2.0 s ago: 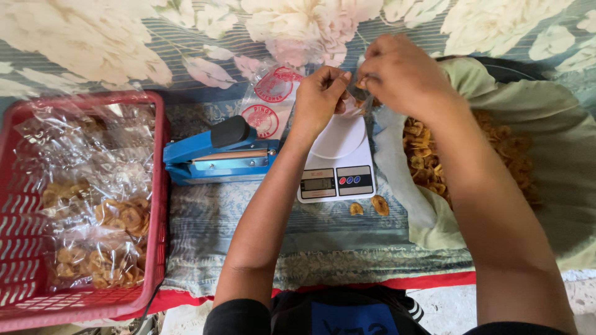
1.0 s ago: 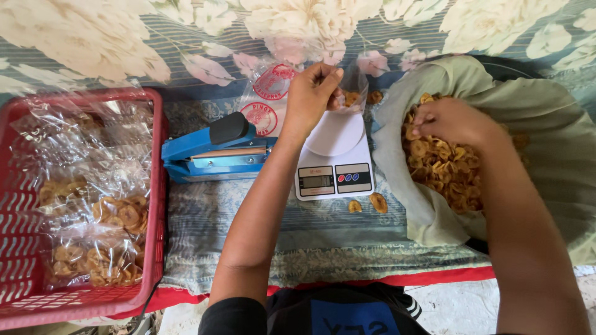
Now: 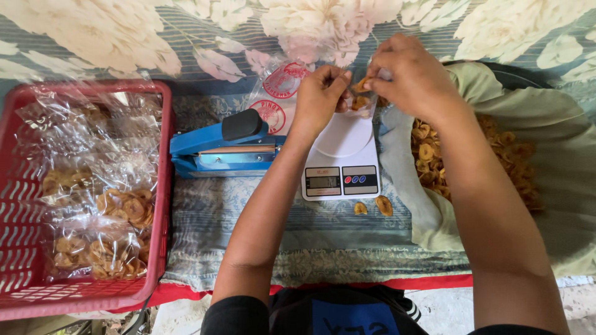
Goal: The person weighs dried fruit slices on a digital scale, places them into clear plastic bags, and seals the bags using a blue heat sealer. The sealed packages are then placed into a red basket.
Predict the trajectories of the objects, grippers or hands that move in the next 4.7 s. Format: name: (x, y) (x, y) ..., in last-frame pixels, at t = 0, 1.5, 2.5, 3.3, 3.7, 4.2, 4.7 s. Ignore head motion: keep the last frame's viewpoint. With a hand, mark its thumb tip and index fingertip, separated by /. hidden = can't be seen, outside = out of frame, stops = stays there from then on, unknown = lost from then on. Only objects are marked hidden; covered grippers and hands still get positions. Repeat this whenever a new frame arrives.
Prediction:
clear plastic bag of dried fruit slices: (359, 99) (345, 114) (339, 121) (338, 121) (338, 121) (347, 119) (348, 117)
left hand: (348, 74)/(349, 82) (342, 104)/(340, 105) (322, 113)/(313, 96) (323, 127)/(312, 102) (342, 173)/(322, 118) (344, 122)/(338, 119) (350, 117)/(351, 113)
right hand: (370, 86)/(374, 77) (369, 113)/(371, 115) (418, 97)/(423, 91) (398, 137)/(400, 130) (382, 149)/(378, 141) (356, 128)/(355, 122) (355, 123)/(351, 113)

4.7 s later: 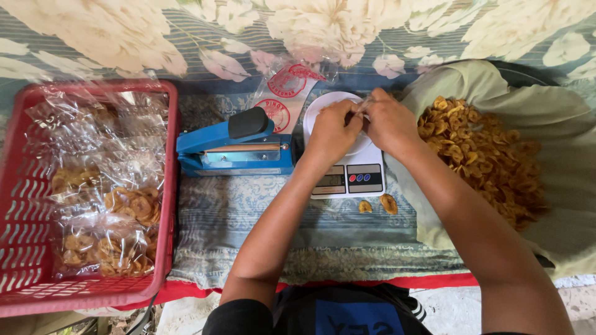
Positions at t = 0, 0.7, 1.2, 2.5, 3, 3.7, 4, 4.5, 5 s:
clear plastic bag of dried fruit slices: (357, 115) (352, 106) (342, 116) (344, 109) (371, 108) (377, 93) (377, 99) (364, 86) (363, 103)
left hand: (358, 115)/(359, 111) (345, 103)/(344, 101) (346, 145)/(331, 123) (331, 108)/(327, 103) (345, 82)/(336, 83) (336, 67)/(331, 47) (368, 130)/(367, 78) (367, 110)/(355, 70) (346, 99)/(355, 91)
right hand: (362, 121)/(359, 111) (432, 120)/(438, 120) (441, 121)/(451, 117) (368, 132)/(359, 121) (390, 101)/(392, 94) (408, 75)/(410, 65) (411, 68)/(409, 62) (384, 92)/(383, 87) (384, 90)/(381, 88)

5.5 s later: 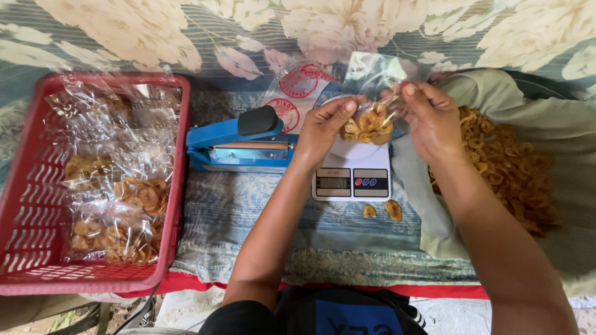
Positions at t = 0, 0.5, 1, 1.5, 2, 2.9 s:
clear plastic bag of dried fruit slices: (372, 114) (372, 120) (365, 125) (375, 130) (324, 106) (239, 153)
left hand: (352, 105)/(361, 101) (347, 101)/(359, 99) (346, 93)/(358, 92) (359, 104)/(358, 84) (316, 155)/(298, 125) (228, 154)/(242, 157)
right hand: (409, 89)/(401, 88) (412, 89)/(397, 91) (400, 101)/(393, 96) (406, 101)/(394, 99) (334, 71)/(332, 72) (271, 161)/(254, 157)

